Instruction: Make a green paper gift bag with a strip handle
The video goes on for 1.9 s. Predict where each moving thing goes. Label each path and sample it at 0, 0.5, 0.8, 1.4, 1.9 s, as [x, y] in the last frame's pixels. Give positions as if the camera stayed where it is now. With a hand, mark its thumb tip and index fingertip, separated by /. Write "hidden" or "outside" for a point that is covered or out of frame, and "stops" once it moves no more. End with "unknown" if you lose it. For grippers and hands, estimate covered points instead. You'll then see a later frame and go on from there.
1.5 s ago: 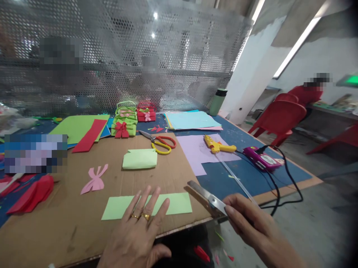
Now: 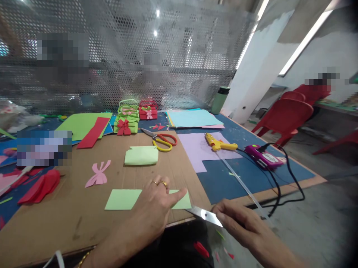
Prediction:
light green paper strip: [148, 199] [148, 199] [148, 199] [146, 205] [148, 206]
flat metal knife: [206, 216] [195, 220] [188, 219] [184, 221] [182, 220]
left hand: [166, 200]/[186, 189] [171, 205]/[187, 189] [169, 206]/[184, 184] [153, 229]/[159, 200] [138, 205]/[164, 200]
right hand: [214, 210]/[218, 226] [206, 214]/[210, 229] [197, 216]/[201, 232] [194, 224]/[185, 225] [194, 223]/[189, 230]

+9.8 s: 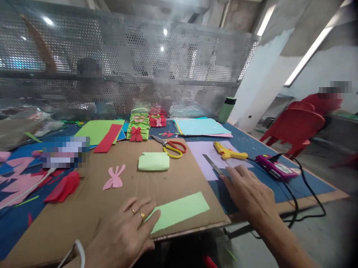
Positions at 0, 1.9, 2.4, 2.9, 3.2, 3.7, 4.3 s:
light green paper strip: [175, 212] [161, 227] [168, 206] [171, 203] [170, 202] [169, 201] [165, 202]
light green paper strip: hidden [105, 154] [95, 166] stops
left hand: [155, 233]/[161, 214] [95, 156]/[94, 158] [142, 205]/[148, 190] [146, 205]/[151, 212] [152, 197]/[150, 206] [150, 198]/[150, 204] [133, 197]/[138, 202]
right hand: [223, 176]/[225, 175] [198, 238]/[185, 216] [194, 216]/[181, 204] [193, 203]/[193, 215] [189, 197]/[191, 205] [188, 197]/[189, 203] [190, 197]/[192, 204]

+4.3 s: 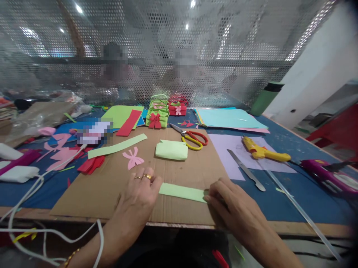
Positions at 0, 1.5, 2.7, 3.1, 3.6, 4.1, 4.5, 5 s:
light green paper strip: [182, 193] [184, 194] [188, 191] [186, 190] [188, 190] [185, 189] [194, 191] [186, 189]
left hand: [151, 182]/[155, 188] [142, 194]/[170, 187] [171, 183]/[175, 194] [171, 181]/[173, 188] [172, 184]/[177, 187] [173, 193]/[187, 189] [171, 192]/[190, 188] [167, 199]/[182, 185]
right hand: [210, 194]/[212, 201] [196, 231]/[199, 201] [206, 196]/[204, 206] [204, 187]/[200, 192] [202, 185]/[202, 191] [186, 230]/[191, 191] [216, 226]/[218, 197] [187, 222]/[193, 190]

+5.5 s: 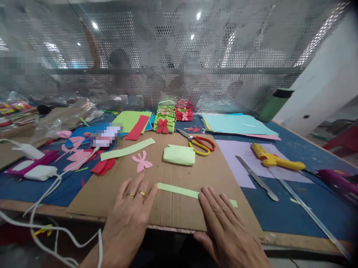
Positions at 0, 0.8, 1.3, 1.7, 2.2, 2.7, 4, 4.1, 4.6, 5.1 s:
light green paper strip: [190, 194] [194, 195] [195, 195] [206, 196] [206, 172] [199, 165] [184, 161] [184, 164] [187, 169] [188, 171]
yellow hot glue gun: [272, 159] [272, 159] [272, 159] [272, 159] [272, 159] [267, 157] [237, 143] [235, 146] [230, 151] [228, 152]
left hand: [143, 197]/[158, 183] [201, 248]/[189, 192] [193, 223]/[175, 185] [188, 191]/[188, 194] [202, 182]/[208, 172] [201, 169]/[194, 177] [187, 156]/[190, 156] [188, 156]/[190, 158] [192, 162]/[193, 167] [195, 164]/[193, 169]
right hand: [196, 228]/[199, 196] [197, 232]/[202, 198] [227, 210]/[221, 212] [233, 201]/[230, 209] [222, 163]/[218, 165] [270, 154]/[258, 150] [239, 147]/[225, 155] [237, 148]/[221, 160] [236, 152]/[223, 160] [235, 155]/[225, 163]

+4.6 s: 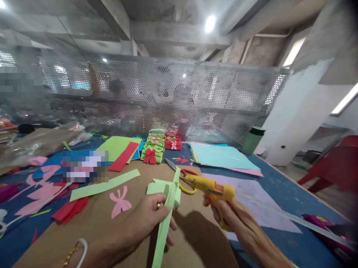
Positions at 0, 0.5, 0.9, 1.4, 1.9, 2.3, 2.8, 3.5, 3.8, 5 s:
yellow hot glue gun: [213, 191] [211, 191] [209, 192] [210, 192] [211, 193] [207, 199] [206, 203] [207, 200] [203, 207] [199, 212]
left hand: [173, 205]/[174, 211] [176, 210]/[174, 215] [175, 208]/[174, 215] [176, 209]/[175, 216] [174, 208]/[174, 214] [173, 206]/[175, 213] [171, 205]/[173, 212] [172, 210]/[176, 210] [172, 209]/[175, 208] [169, 218]/[182, 198]
right hand: [216, 198]/[206, 203] [214, 201]/[208, 207] [214, 201]/[209, 211] [215, 202]/[211, 215] [215, 202]/[209, 211] [212, 212]/[207, 218] [208, 215]/[206, 222] [210, 213]/[204, 214] [208, 219]/[203, 221] [205, 223]/[204, 230]

